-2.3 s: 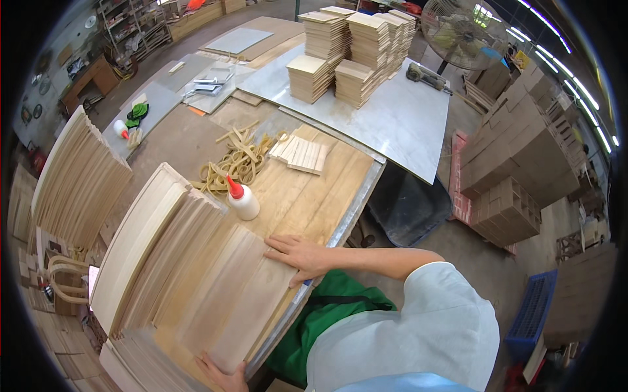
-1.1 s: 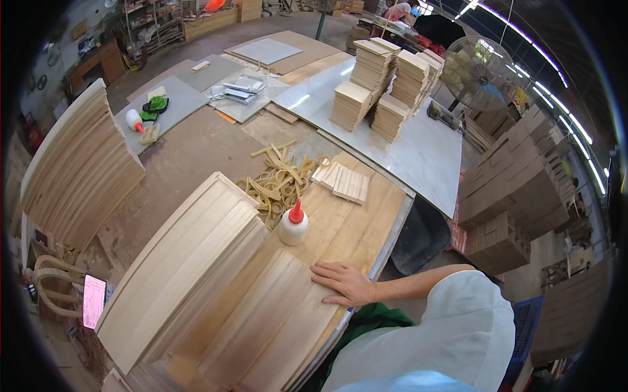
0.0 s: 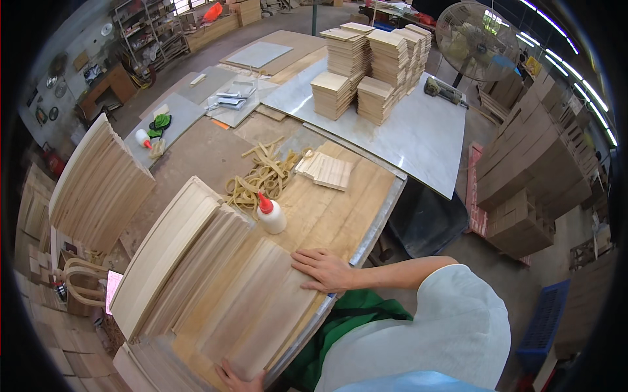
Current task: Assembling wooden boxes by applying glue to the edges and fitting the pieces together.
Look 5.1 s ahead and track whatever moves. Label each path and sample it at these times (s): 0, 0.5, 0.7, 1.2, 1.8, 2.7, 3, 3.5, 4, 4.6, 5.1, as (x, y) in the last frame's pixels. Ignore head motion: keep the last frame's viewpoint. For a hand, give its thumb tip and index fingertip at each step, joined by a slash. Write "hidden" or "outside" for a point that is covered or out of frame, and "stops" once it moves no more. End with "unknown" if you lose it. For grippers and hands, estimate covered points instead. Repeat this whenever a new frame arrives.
white glue bottle with red nozzle: (271, 216) (271, 216) (271, 216) (272, 215) (303, 203) (287, 293) (290, 286) (288, 260) (277, 255) (198, 313) (183, 323)
left hand: (259, 369)/(222, 360) (259, 375)/(223, 361) (262, 374)/(223, 360) (256, 373)/(219, 364) (258, 351)/(230, 338) (291, 298)/(269, 285) (293, 295)/(269, 286) (295, 327)/(254, 306) (285, 337)/(248, 312) (285, 343)/(242, 323) unknown
right hand: (304, 286)/(295, 262) (303, 288)/(294, 264) (303, 284)/(294, 263) (274, 231)/(276, 195) (302, 219)/(302, 193) (306, 297)/(285, 266) (307, 282)/(289, 271) (303, 252)/(285, 246) (291, 246)/(280, 234) (204, 309)/(195, 286) (190, 324)/(179, 300)

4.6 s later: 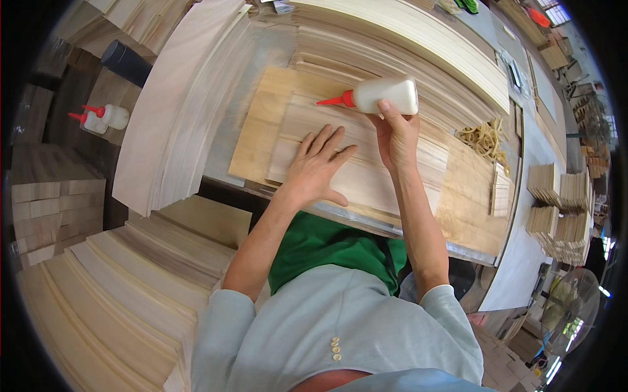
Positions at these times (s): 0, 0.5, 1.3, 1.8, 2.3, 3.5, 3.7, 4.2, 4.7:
white glue bottle with red nozzle: (381, 96) (348, 77) (348, 80) (416, 109) (470, 142) (338, 115) (328, 114) (353, 127) (443, 171)
right hand: (383, 101)/(393, 83) (342, 84)/(358, 63) (340, 90)/(358, 65) (408, 118)/(425, 96) (463, 150)/(479, 130) (331, 132)/(349, 99) (320, 131)/(337, 98) (344, 146)/(363, 110) (435, 184)/(454, 157)

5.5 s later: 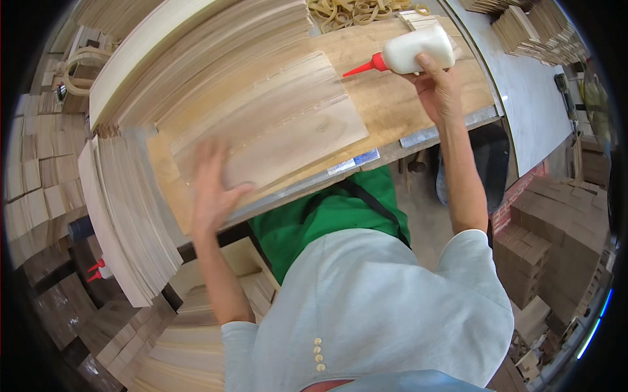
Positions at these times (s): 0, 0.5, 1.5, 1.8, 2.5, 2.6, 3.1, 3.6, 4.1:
white glue bottle with red nozzle: (414, 51) (385, 41) (414, 81) (424, 101) (242, 105) (175, 152) (154, 202) (147, 165) (143, 138)
left hand: (244, 188)/(217, 141) (276, 184)/(257, 127) unknown
right hand: (415, 58)/(413, 38) (388, 40)/(390, 32) (417, 82)/(418, 68) (428, 103)/(430, 89) (263, 108)/(256, 70) (194, 151)/(185, 118) (170, 202)/(159, 177) (160, 162)/(148, 142) (156, 138)/(146, 118)

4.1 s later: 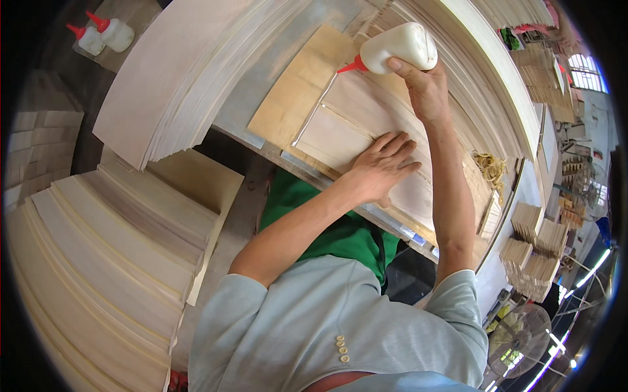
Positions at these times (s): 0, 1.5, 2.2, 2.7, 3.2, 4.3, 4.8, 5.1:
white glue bottle with red nozzle: (395, 49) (484, 194) (491, 197) stops
thin pinkish plywood sheet: (162, 73) (193, 4) outside (398, 168) (392, 142) (396, 152) stops
small wooden end piece: (490, 222) (490, 222) (490, 222) (490, 222) (490, 222) (482, 217) (451, 218) (452, 218)
left hand: (385, 198)/(417, 163) (228, 26)/outside (243, 2)/outside (357, 168)/(372, 150) (324, 97)/(324, 87) (394, 150)/(400, 144) stops
right hand: (391, 62)/(397, 37) (482, 194)/(486, 180) (480, 220)/(493, 205) (456, 216)/(462, 208) (454, 197)/(457, 192) (481, 228)/(488, 229) (451, 230)/(462, 222) (448, 231)/(461, 223)

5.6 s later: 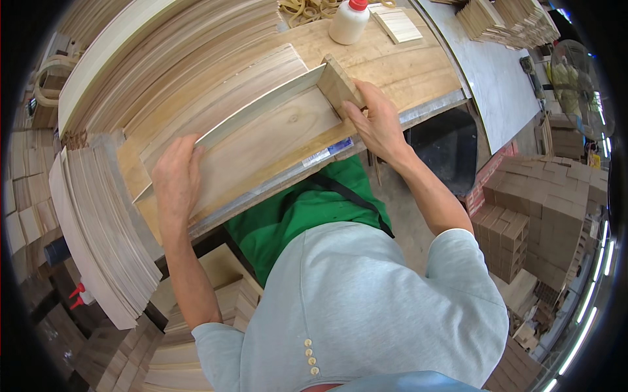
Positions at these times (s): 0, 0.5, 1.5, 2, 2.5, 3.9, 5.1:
striped wooden side panel: (222, 101) (222, 101) (222, 101) (222, 101) (222, 101) (221, 94) (192, 72)
thin pinkish plywood sheet: (235, 120) (234, 121) (224, 128) stops
small wooden end piece: (398, 25) (398, 25) (415, 33) (225, 179) (155, 214) (159, 181) (159, 181)
left hand: (198, 148)/(195, 139) (194, 151)/(192, 141) (203, 186)/(183, 157) (238, 199)/(206, 181) (158, 229)/(152, 222) (196, 132)/(190, 101) (294, 248)/(277, 215)
right hand: (347, 104)/(351, 81) (338, 113)/(340, 88) (408, 49)/(430, 33) (324, 179)/(311, 121) (350, 80)/(342, 62) (402, 67)/(396, 48) (371, 177)/(337, 63)

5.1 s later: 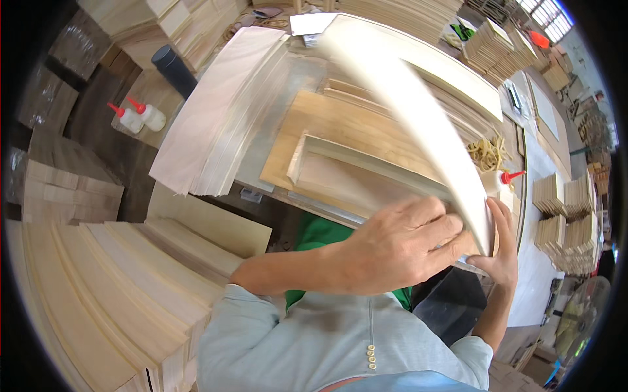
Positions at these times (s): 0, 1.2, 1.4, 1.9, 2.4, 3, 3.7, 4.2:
grooved wooden side panel with knot: (368, 188) hidden hidden hidden hidden hidden hidden (408, 178)
striped wooden side panel: (427, 127) (405, 186) (386, 185) (375, 182) (379, 181) (379, 185) (377, 207) (397, 212)
thin pinkish plywood sheet: (378, 167) hidden hidden hidden hidden hidden hidden (403, 190)
small wooden end piece: (298, 159) hidden hidden hidden hidden hidden hidden (325, 146)
left hand: (431, 264)/(468, 236) (359, 203)/(396, 164) (356, 205)/(396, 166) (287, 194)/(288, 124) (290, 191)/(306, 129) (259, 140)/(262, 145) (260, 162)/(271, 159) (311, 182)/(315, 124)
right hand: (462, 265)/(490, 200) (454, 241)/(473, 189) (454, 239)/(467, 190) (458, 242)/(472, 190) (460, 243)/(474, 191) (468, 202)/(452, 207) (469, 224)/(456, 219) (461, 241)/(479, 195)

